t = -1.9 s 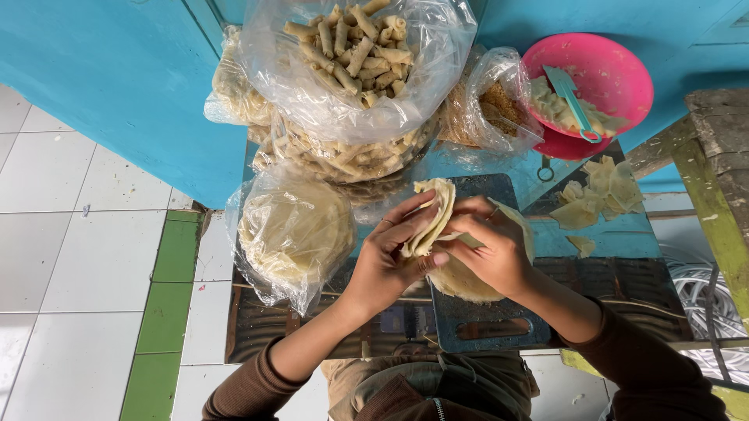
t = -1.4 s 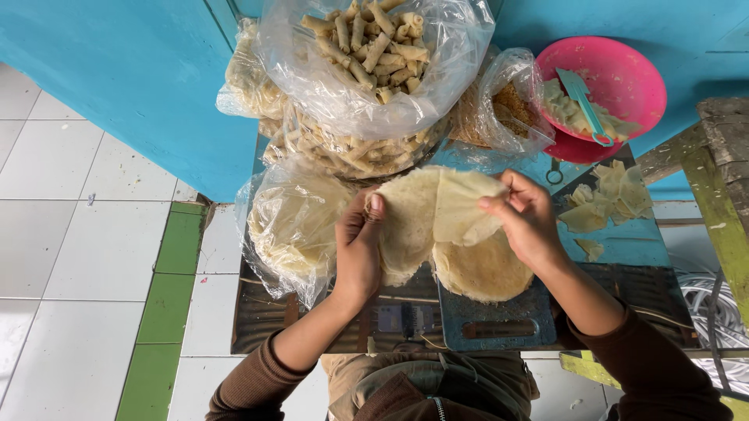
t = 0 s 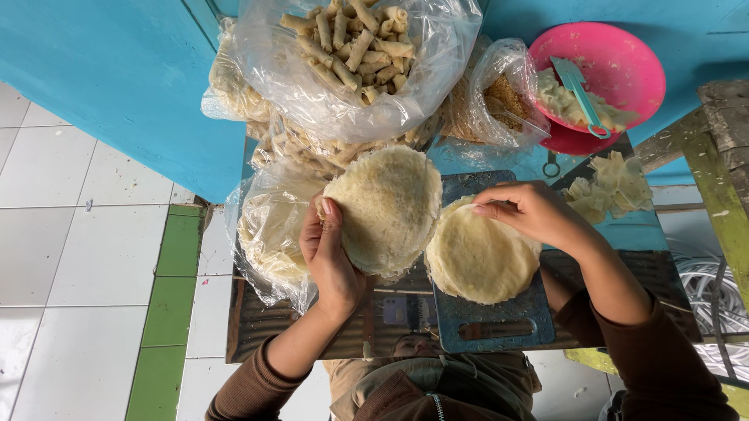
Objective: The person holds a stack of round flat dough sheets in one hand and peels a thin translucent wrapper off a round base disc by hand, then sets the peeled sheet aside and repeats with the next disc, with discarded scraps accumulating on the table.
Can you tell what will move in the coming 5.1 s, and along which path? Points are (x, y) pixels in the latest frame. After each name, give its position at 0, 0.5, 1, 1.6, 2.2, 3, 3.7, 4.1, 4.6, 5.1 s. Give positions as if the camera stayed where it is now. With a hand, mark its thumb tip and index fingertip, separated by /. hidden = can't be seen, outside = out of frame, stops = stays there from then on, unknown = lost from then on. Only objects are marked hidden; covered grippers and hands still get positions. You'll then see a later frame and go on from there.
stack of round dough wrappers: (385, 209) (395, 211) (395, 198) (399, 205) (408, 200) (420, 212) (410, 234) (399, 228) (362, 206) (401, 223)
left hand: (327, 205)/(340, 189) (338, 198)/(360, 186) (357, 196)/(369, 172) (398, 203)/(386, 166) (421, 239)/(388, 169) (397, 222)/(388, 156) (373, 250)/(393, 199) (361, 237)/(371, 189) (333, 217)/(311, 177) (379, 242)/(381, 201)
right hand: (480, 213)/(475, 205) (471, 202)/(468, 179) (405, 256)/(406, 238) (408, 247)/(408, 234) (417, 223)/(412, 213) (449, 192)/(452, 166) (449, 218)/(456, 180) (448, 195)/(466, 176) (466, 203)/(468, 196) (428, 234)/(430, 197)

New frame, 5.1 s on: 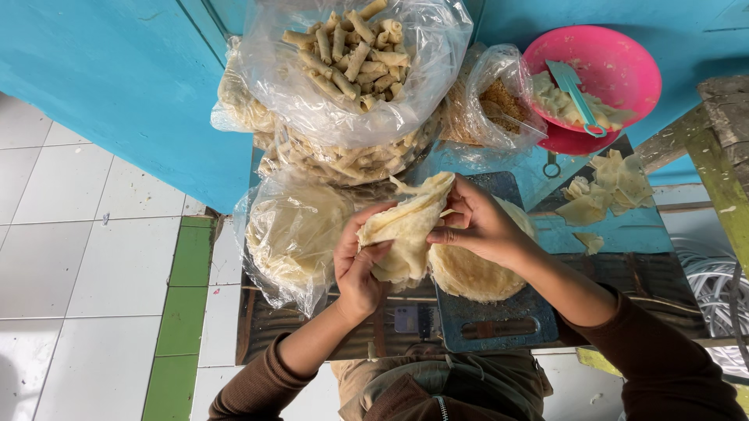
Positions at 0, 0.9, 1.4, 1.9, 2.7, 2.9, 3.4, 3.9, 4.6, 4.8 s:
stack of round dough wrappers: (405, 227) (412, 220) (420, 220) (404, 221) (406, 227) (408, 225) (415, 228) (416, 223) (427, 216) (412, 223)
left hand: (383, 246)/(384, 205) (404, 223)/(409, 201) (410, 230)/(414, 208) (394, 217)/(400, 198) (401, 214)/(408, 202) (400, 216)/(411, 205) (402, 223)/(414, 213) (426, 242)/(415, 205) (431, 243)/(417, 193) (404, 229)/(413, 206)
right hand: (432, 238)/(432, 201) (440, 222)/(453, 211) (430, 234)/(448, 204) (447, 207)/(450, 198) (433, 222)/(443, 220) (432, 225)/(441, 215) (437, 223)/(446, 214) (433, 222)/(436, 211) (436, 221)/(440, 212) (433, 227)/(440, 224)

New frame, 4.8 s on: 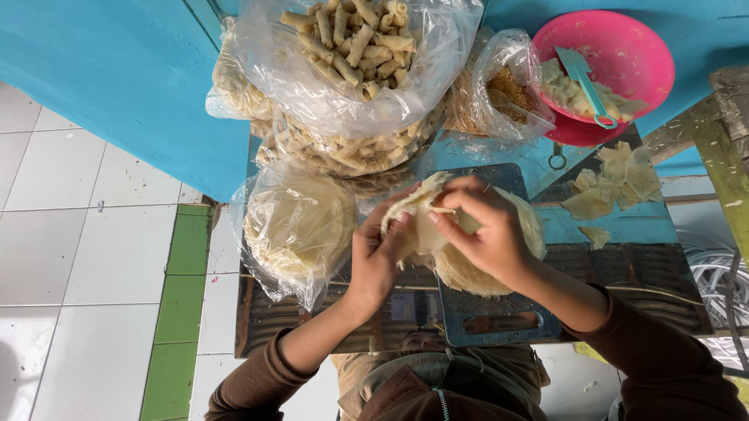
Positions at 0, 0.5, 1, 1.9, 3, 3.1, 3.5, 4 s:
stack of round dough wrappers: (413, 214) (389, 206) (388, 197) (393, 198) (418, 217) (416, 219) (418, 218) (394, 210)
thin round dough wrapper: (438, 225) (457, 184) (509, 259) (481, 240) (485, 246) stops
thin round dough wrapper: hidden hidden hidden hidden (427, 226) (428, 226) (426, 227) (456, 200)
left hand: (405, 220)/(414, 197) (354, 202)/(360, 182) (344, 196)/(352, 174) (347, 197)/(355, 172) (388, 213)/(409, 180) (390, 211)/(406, 178) (406, 217)/(411, 180) (364, 195)/(373, 169)
right hand: (435, 219)/(441, 216) (473, 178)/(474, 179) (509, 224)/(510, 208) (488, 253)/(486, 236) (436, 228)/(430, 216) (440, 220)/(430, 211) (441, 232)/(434, 223) (490, 177)/(479, 174)

